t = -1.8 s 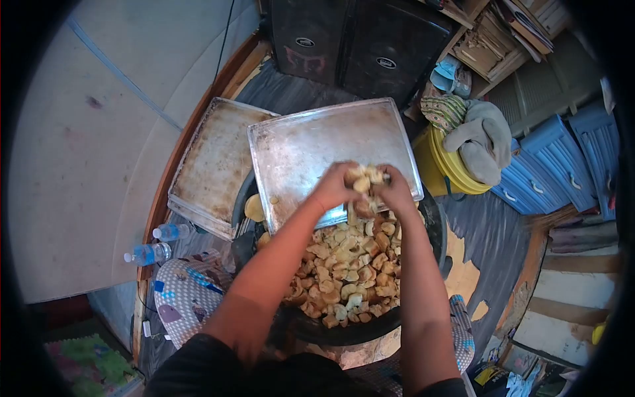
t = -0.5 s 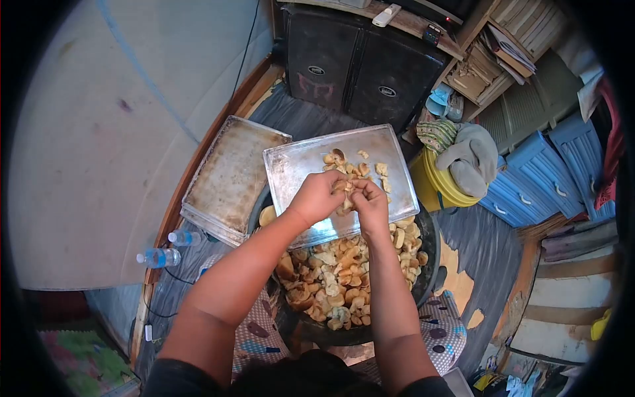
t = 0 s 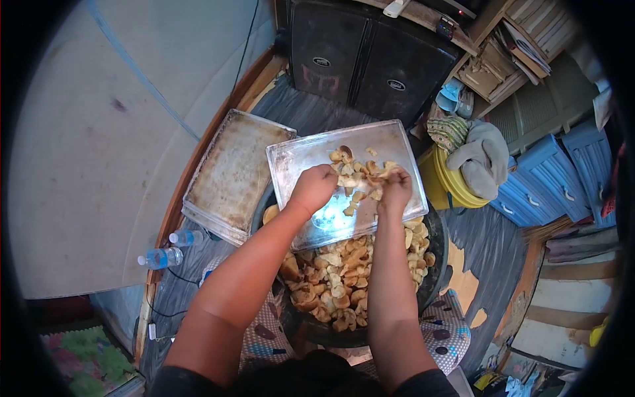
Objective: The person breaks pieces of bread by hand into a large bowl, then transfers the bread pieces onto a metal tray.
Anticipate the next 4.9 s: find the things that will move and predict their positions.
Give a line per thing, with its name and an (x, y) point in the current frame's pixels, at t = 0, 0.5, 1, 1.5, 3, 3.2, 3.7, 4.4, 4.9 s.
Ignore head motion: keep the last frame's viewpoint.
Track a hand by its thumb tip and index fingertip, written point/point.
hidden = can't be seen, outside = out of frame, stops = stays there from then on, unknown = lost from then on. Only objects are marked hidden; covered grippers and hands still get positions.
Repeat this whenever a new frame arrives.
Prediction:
shiny metal tray: (346, 183) (346, 183) (346, 183) (348, 185) (366, 245) (372, 252) (392, 265) (404, 275) (416, 271)
left hand: (333, 174)/(332, 178) (342, 180)/(336, 178) (330, 202)/(328, 179) (290, 199)/(279, 188) (356, 330)/(353, 332) (322, 252)/(316, 247) (351, 306)/(350, 306) (366, 310)/(364, 314) (370, 287)/(372, 276)
right hand: (389, 168)/(391, 166) (357, 171)/(353, 166) (376, 238)/(388, 232) (353, 281)/(359, 266) (403, 284)/(401, 281) (403, 281)/(400, 281) (450, 272)/(448, 273) (456, 288)/(452, 290) (451, 304)/(452, 302)

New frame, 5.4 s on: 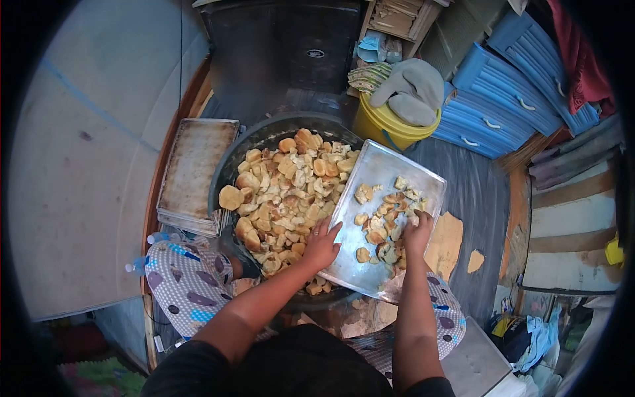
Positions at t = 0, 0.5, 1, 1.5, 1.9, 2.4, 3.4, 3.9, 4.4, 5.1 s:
handful of bread pieces: hidden hidden (293, 205) (368, 235) (364, 248) hidden hidden hidden hidden hidden
left hand: (338, 242)/(338, 221) (297, 195)/(285, 172) (292, 211)/(287, 197) (347, 237)/(347, 221) (342, 244)/(342, 226) (339, 251)/(337, 231) (339, 244)/(336, 237) (341, 246)/(341, 240) (337, 276)/(337, 263) (297, 272)/(302, 258)
right hand: (411, 221)/(416, 210) (339, 182)/(339, 164) (300, 209)/(298, 195) (382, 224)/(392, 206) (381, 258)/(380, 245) (355, 252)/(359, 234) (382, 266)/(384, 260) (376, 253)/(376, 246) (347, 302)/(349, 293) (317, 289)/(316, 277)

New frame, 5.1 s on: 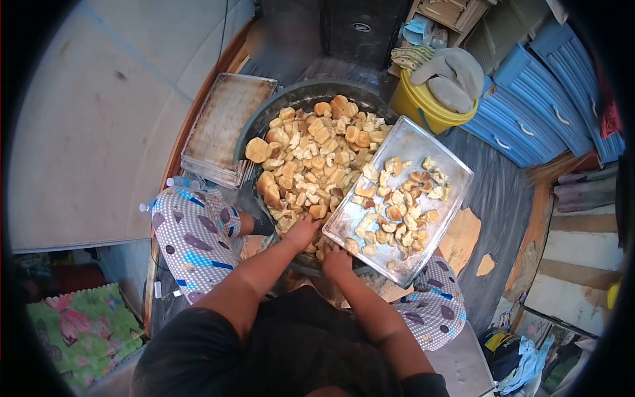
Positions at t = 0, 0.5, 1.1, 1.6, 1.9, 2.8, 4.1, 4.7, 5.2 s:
large bread roll: (269, 189) (269, 189) (269, 189) (269, 189) (269, 189) (269, 189) (269, 189) (271, 188) (385, 214)
small bread chunk: (317, 211) (319, 219) (376, 231) (347, 214) (371, 228) (392, 221) hidden hidden hidden
left hand: (310, 234)/(317, 221) (319, 217)/(319, 209) (372, 226)/(375, 221) (344, 210)/(346, 209) (368, 224)/(370, 218) (390, 226)/(390, 214) (296, 194)/(289, 183) (289, 202)/(275, 184) (384, 224)/(383, 210)
right hand: (327, 255)/(328, 243) (348, 265)/(344, 260) (382, 235)/(386, 227) (398, 222)/(403, 215) (373, 232)/(375, 223) (403, 218)/(403, 217) (403, 215)/(411, 201) (369, 229)/(372, 215) (373, 231)/(392, 201)

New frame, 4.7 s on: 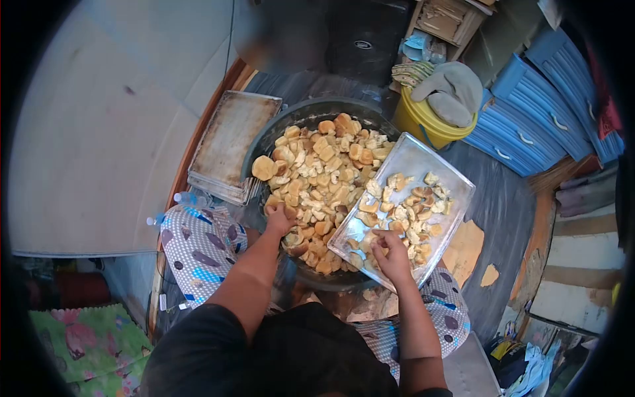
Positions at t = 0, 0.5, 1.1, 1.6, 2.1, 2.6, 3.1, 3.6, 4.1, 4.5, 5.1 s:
large bread roll: (277, 205) (390, 231) (430, 205) (401, 207) (396, 211) (396, 198) (389, 198) (405, 212) (418, 220) (407, 233) (398, 223)
left hand: (295, 219)/(281, 201) (388, 240)/(387, 227) (374, 234)/(366, 222) (402, 225)/(391, 194) (401, 229)/(399, 206) (401, 215)/(391, 188) (384, 218)/(388, 200) (405, 238)/(401, 206) (388, 235)/(392, 215) (399, 238)/(415, 224) (396, 220)/(389, 215)
right hand: (373, 244)/(376, 231) (378, 246)/(395, 217) (435, 232)/(448, 215) (408, 229)/(416, 220) (443, 222)/(446, 218) (403, 229)/(407, 216) (442, 248)/(445, 238) (409, 241)/(414, 230) (435, 250)/(435, 238) (411, 246)/(412, 239) (417, 236)/(419, 228)

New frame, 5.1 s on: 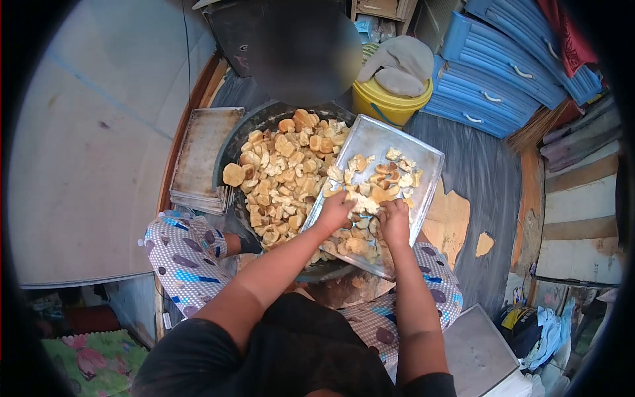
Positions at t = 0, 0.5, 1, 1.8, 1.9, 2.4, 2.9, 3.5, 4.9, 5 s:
large bread roll: (365, 203) (377, 207) (377, 201) (377, 201) (377, 201) (377, 201) (372, 198) (401, 194) (379, 207) (382, 202)
left hand: (356, 199)/(351, 196) (376, 203)/(375, 197) (381, 267)/(385, 258) (330, 309)/(331, 311) (322, 311)/(337, 300) (335, 315)/(342, 310) (343, 309)/(351, 298) (341, 228)/(363, 207) (335, 283)/(342, 282) (340, 233)/(346, 231)
right hand: (383, 212)/(383, 203) (381, 216)/(386, 208) (400, 259)/(403, 246) (389, 231)/(393, 214) (388, 227)/(392, 210) (381, 214)/(383, 202) (368, 213)/(366, 194) (407, 197)/(414, 183) (387, 206)/(390, 190) (391, 204)/(394, 189)

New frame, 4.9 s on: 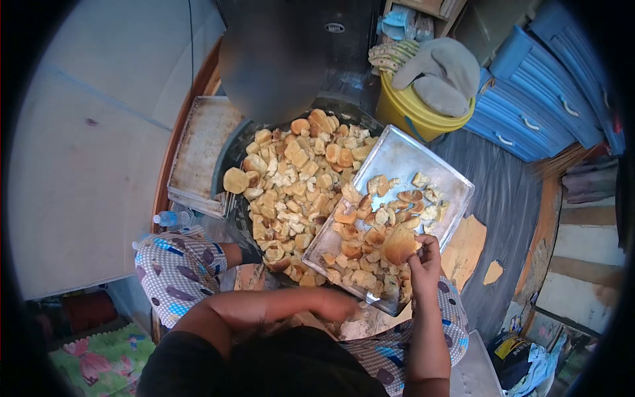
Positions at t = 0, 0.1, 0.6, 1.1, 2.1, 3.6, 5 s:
large bread roll: (400, 245) (403, 239) (392, 231) (412, 182) (388, 188) (406, 157) (419, 167)
left hand: (341, 319)/(348, 315) (354, 278)/(361, 272) (388, 248)/(400, 226) (379, 177)/(385, 163) (381, 179)/(384, 175) (397, 148)/(393, 141) (398, 145)/(401, 141)
right hand: (410, 253)/(417, 236) (415, 250)/(422, 235) (398, 244)/(406, 234) (445, 190)/(450, 183) (393, 181)/(393, 172) (422, 158)/(423, 152) (428, 165)/(432, 158)

